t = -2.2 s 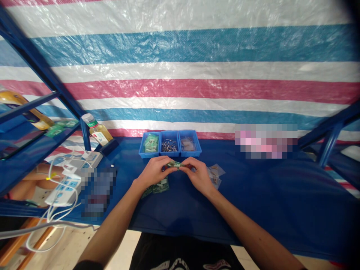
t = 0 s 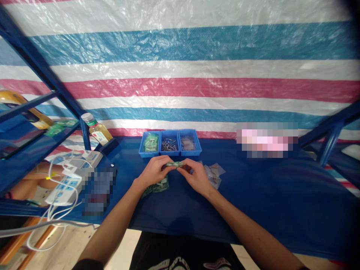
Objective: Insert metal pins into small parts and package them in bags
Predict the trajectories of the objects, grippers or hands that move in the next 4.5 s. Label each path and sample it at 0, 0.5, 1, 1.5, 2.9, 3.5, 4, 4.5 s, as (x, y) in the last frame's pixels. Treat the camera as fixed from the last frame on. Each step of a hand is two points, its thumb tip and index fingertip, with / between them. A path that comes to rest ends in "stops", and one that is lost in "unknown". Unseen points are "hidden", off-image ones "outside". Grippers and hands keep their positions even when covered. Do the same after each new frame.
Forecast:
small green plastic bag: (175, 164) (175, 166) (177, 165) (177, 166) (151, 142) stops
left hand: (175, 167)/(173, 168) (176, 169)/(176, 169) (176, 167)/(173, 168) (175, 165)/(174, 165) (150, 147)/(151, 143) (160, 161)/(162, 159) (157, 165)/(157, 166) (166, 162)/(167, 162)
right hand: (178, 168)/(179, 170) (177, 169)/(177, 168) (178, 168)/(179, 169) (183, 163)/(183, 161) (172, 181)/(170, 177) (169, 189)/(166, 185) (170, 185)/(170, 186) (175, 172)/(173, 171)

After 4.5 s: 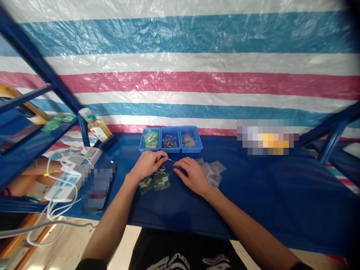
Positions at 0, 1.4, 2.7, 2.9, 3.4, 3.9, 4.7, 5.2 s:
thin metal pin: (168, 159) (176, 164) stops
left hand: (166, 159)/(167, 159) (175, 164)/(178, 166) (177, 165)/(178, 165) (176, 164)/(177, 166) (176, 164)/(177, 164) (176, 165)/(177, 165) (173, 161)/(174, 161) (175, 164)/(175, 164)
right hand: (175, 170)/(173, 168) (177, 166)/(177, 165) (180, 163)/(178, 166) (180, 164)/(178, 165) (180, 164)/(179, 164) (180, 164)/(179, 165) (183, 161)/(181, 165) (180, 164)/(177, 166)

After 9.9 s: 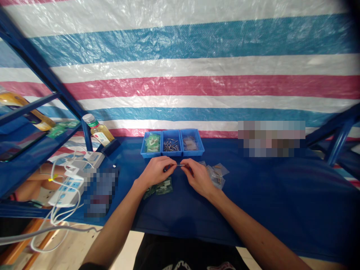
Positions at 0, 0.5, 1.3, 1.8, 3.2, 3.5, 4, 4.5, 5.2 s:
thin metal pin: (179, 166) (179, 165) (179, 166) (179, 166) (171, 152) hidden hidden hidden hidden
thin metal pin: hidden hidden hidden hidden hidden hidden hidden (167, 164) (177, 166)
left hand: (175, 167)/(177, 167) (175, 166)/(176, 165) (177, 169)/(179, 169) (176, 167)/(177, 167) (167, 155)/(170, 152) (165, 163)/(167, 162) (160, 166)/(161, 166) (164, 163)/(164, 163) (173, 167)/(175, 166)
right hand: (183, 167)/(180, 166) (185, 165)/(183, 168) (182, 168)/(181, 170) (184, 165)/(184, 170) (177, 175)/(176, 177) (176, 175)/(176, 177) (176, 176)/(177, 178) (177, 174)/(176, 173) (181, 169)/(180, 172)

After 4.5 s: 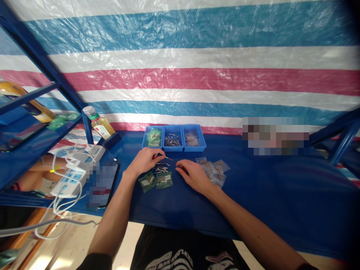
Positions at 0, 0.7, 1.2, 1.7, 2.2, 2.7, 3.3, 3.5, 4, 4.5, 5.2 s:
thin metal pin: (168, 158) (178, 161) stops
left hand: (165, 157)/(165, 158) (174, 162)/(176, 161) (176, 165)/(178, 164) stops
right hand: (177, 168)/(176, 168) (181, 164)/(180, 167) (181, 164)/(182, 168) (180, 165)/(181, 169) (179, 166)/(178, 164) (182, 164)/(180, 166) stops

